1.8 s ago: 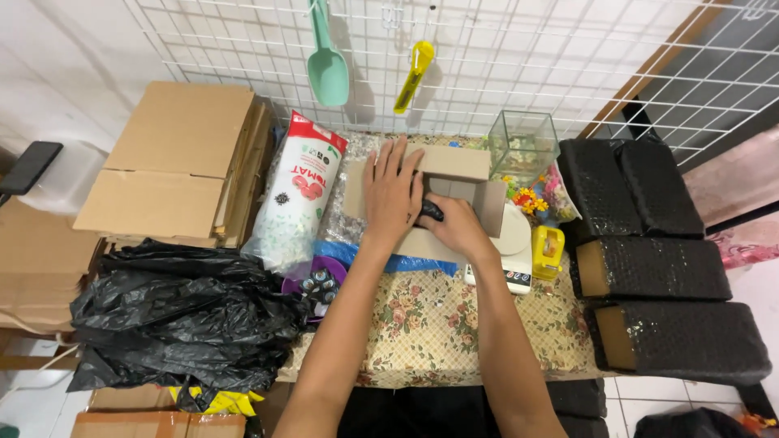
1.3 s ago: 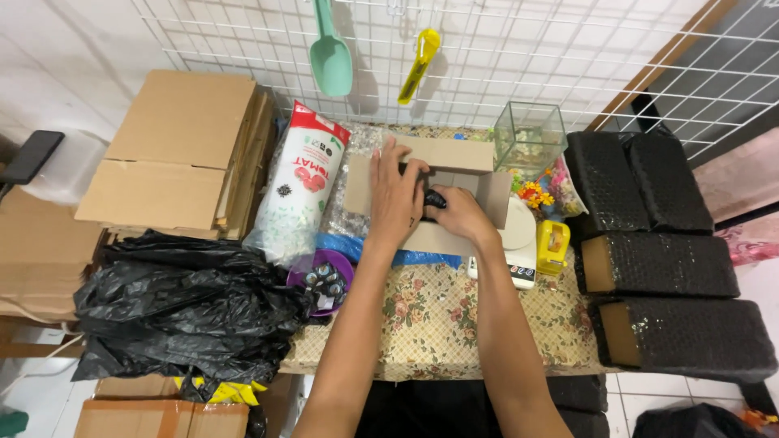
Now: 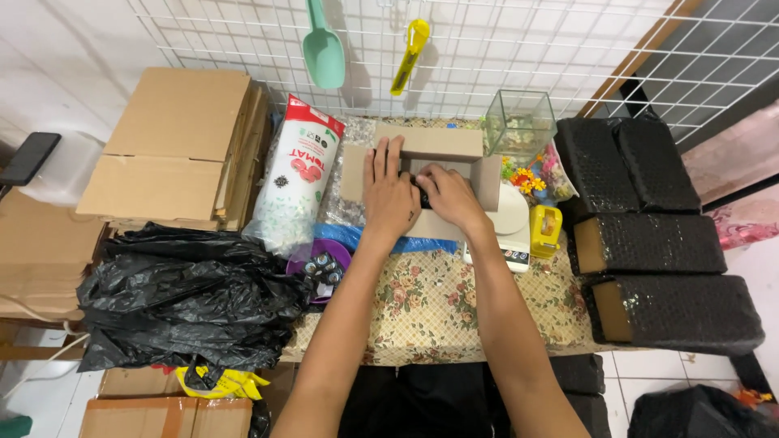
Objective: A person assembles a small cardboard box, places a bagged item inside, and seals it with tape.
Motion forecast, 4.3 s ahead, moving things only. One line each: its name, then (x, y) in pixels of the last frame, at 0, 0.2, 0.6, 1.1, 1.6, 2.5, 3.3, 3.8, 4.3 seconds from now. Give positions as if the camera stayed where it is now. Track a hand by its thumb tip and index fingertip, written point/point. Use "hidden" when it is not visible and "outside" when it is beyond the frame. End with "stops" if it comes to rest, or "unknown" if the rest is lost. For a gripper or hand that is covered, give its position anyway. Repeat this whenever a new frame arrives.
left hand: (412, 183)/(407, 182) (414, 180)/(408, 179) (407, 179)/(417, 167) (318, 189)/(330, 178) (292, 209)/(304, 201) (306, 197)/(317, 186) (320, 195)/(328, 182) (428, 152)/(433, 140) (434, 163)/(436, 148)
right hand: (418, 174)/(420, 177) (421, 175)/(424, 193) (426, 173)/(422, 168) (339, 255)/(337, 253) (338, 272)/(332, 267) (334, 258)/(330, 257) (358, 234)/(347, 229) (433, 163)/(455, 125) (448, 163)/(460, 138)

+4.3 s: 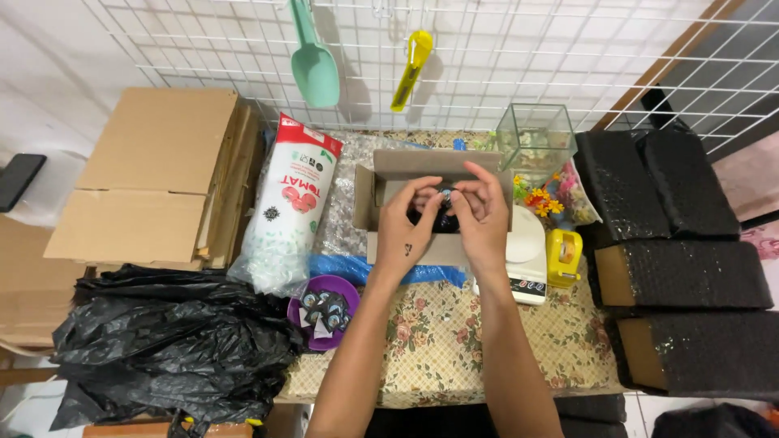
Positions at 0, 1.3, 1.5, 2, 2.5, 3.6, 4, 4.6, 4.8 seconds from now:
small round sticker: (446, 196) (446, 200) (442, 198) (443, 198) hidden (434, 223) hidden hidden hidden
left hand: (440, 196)/(442, 179) (438, 200)/(435, 179) (431, 198)/(430, 179) (426, 200)/(431, 184) (430, 215)/(439, 191) (458, 244)/(422, 192) (431, 226)/(420, 183) (432, 205)/(395, 151) (427, 200)/(398, 131)
right hand: (456, 192)/(470, 164) (457, 193)/(471, 167) (449, 197)/(465, 170) (452, 196)/(457, 191) (436, 219)/(436, 211) (520, 184)/(477, 189) (548, 203)/(478, 187) (469, 194)/(474, 189) (468, 192)/(485, 177)

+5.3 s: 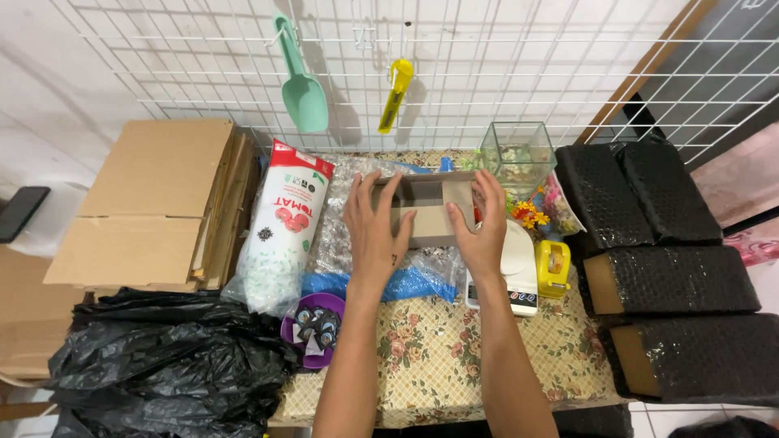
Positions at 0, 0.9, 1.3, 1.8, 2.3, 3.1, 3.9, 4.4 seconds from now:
small cardboard box: (425, 209) (421, 211) (416, 211) stops
left hand: (412, 212)/(400, 174) (412, 210)/(406, 207) (433, 219)/(420, 208) (439, 240)/(439, 209) (447, 235)/(442, 207) (458, 233)/(450, 206) (534, 277)/(543, 263) (566, 268)/(566, 257)
right hand: (450, 203)/(477, 173) (459, 199)/(461, 197) (459, 200)/(462, 194) (470, 204)/(472, 193) (486, 202)/(482, 192) (480, 199)/(476, 196) (577, 270)/(576, 269) (563, 276)/(565, 281)

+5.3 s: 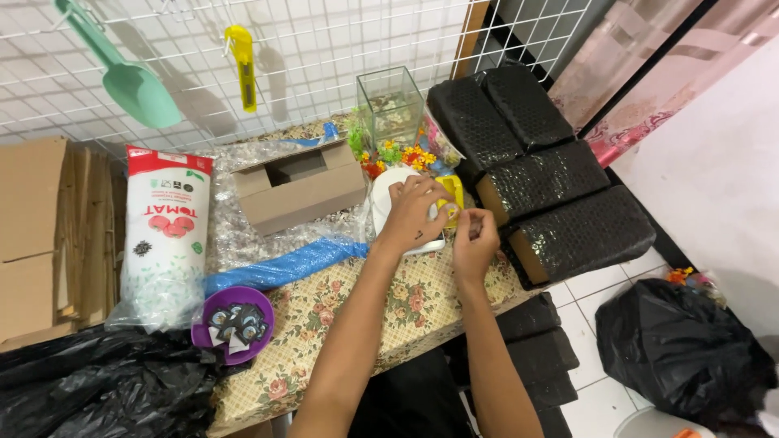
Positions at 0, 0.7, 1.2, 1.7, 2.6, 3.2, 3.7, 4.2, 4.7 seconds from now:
strip of clear tape: hidden hidden hidden hidden hidden hidden (349, 172) (315, 173) (315, 177)
left hand: (447, 211)/(450, 204) (461, 199)/(456, 172) (460, 196)/(463, 175) (461, 195)/(469, 184) (457, 197)/(458, 191) (445, 192)/(457, 176) (335, 177)/(333, 147) (292, 179)/(254, 155) (299, 189)/(255, 159)
right hand: (466, 211)/(464, 215) (463, 210)/(459, 214) (461, 214)/(461, 216) (459, 219)/(460, 218) (461, 218)/(477, 209) (465, 225)/(483, 211) (363, 174)/(374, 147) (330, 168)/(339, 150) (328, 166)/(325, 171)

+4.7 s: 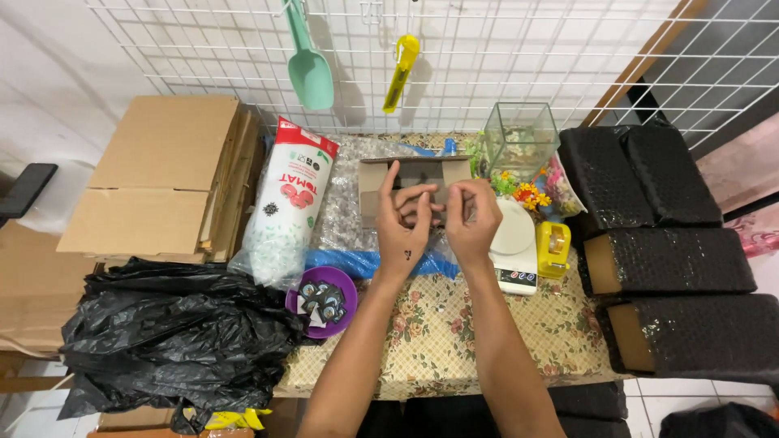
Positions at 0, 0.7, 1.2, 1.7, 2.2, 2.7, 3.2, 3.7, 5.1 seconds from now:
strip of clear tape: (441, 191) (463, 186) hidden hidden hidden hidden (437, 180) (417, 182) (412, 186)
left hand: (424, 198)/(393, 160) (432, 203)/(432, 174) (400, 211)/(416, 201) (384, 205)/(404, 195) (422, 192)/(420, 164) (412, 192)/(412, 174) (420, 194)/(411, 191) (414, 191)/(409, 182) (400, 194)/(402, 191)
right hand: (456, 184)/(451, 187) (465, 180)/(462, 185) (505, 181)/(491, 181) (514, 205)/(501, 188) (444, 178)/(486, 161) (434, 188)/(441, 168) (435, 179)/(434, 178) (420, 185)/(420, 189) (417, 185)/(419, 187)

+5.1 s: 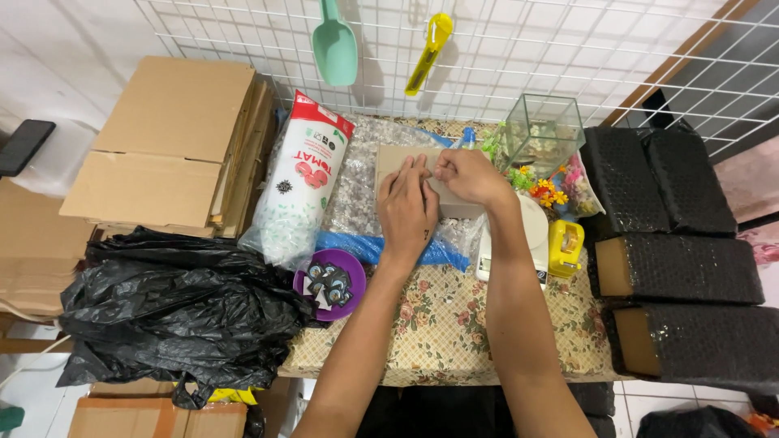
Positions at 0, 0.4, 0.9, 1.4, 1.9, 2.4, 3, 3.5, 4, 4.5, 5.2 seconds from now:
left hand: (424, 182)/(426, 179) (422, 183)/(427, 182) (423, 183)/(427, 183) (429, 180)/(428, 179) (426, 181)/(428, 181) (427, 180)/(428, 175) (427, 181)/(427, 180) (416, 186)/(427, 172) (434, 178)/(432, 177) (451, 192)/(431, 163) (432, 212)/(425, 175)
right hand: (437, 174)/(439, 176) (435, 179)/(438, 179) (431, 180)/(445, 169) (439, 166)/(441, 166) (444, 159)/(438, 171) (439, 165)/(440, 168) (430, 172)/(438, 177) (438, 173)/(444, 165) (440, 172)/(439, 171) (469, 161)/(468, 163) (446, 170)/(450, 172)

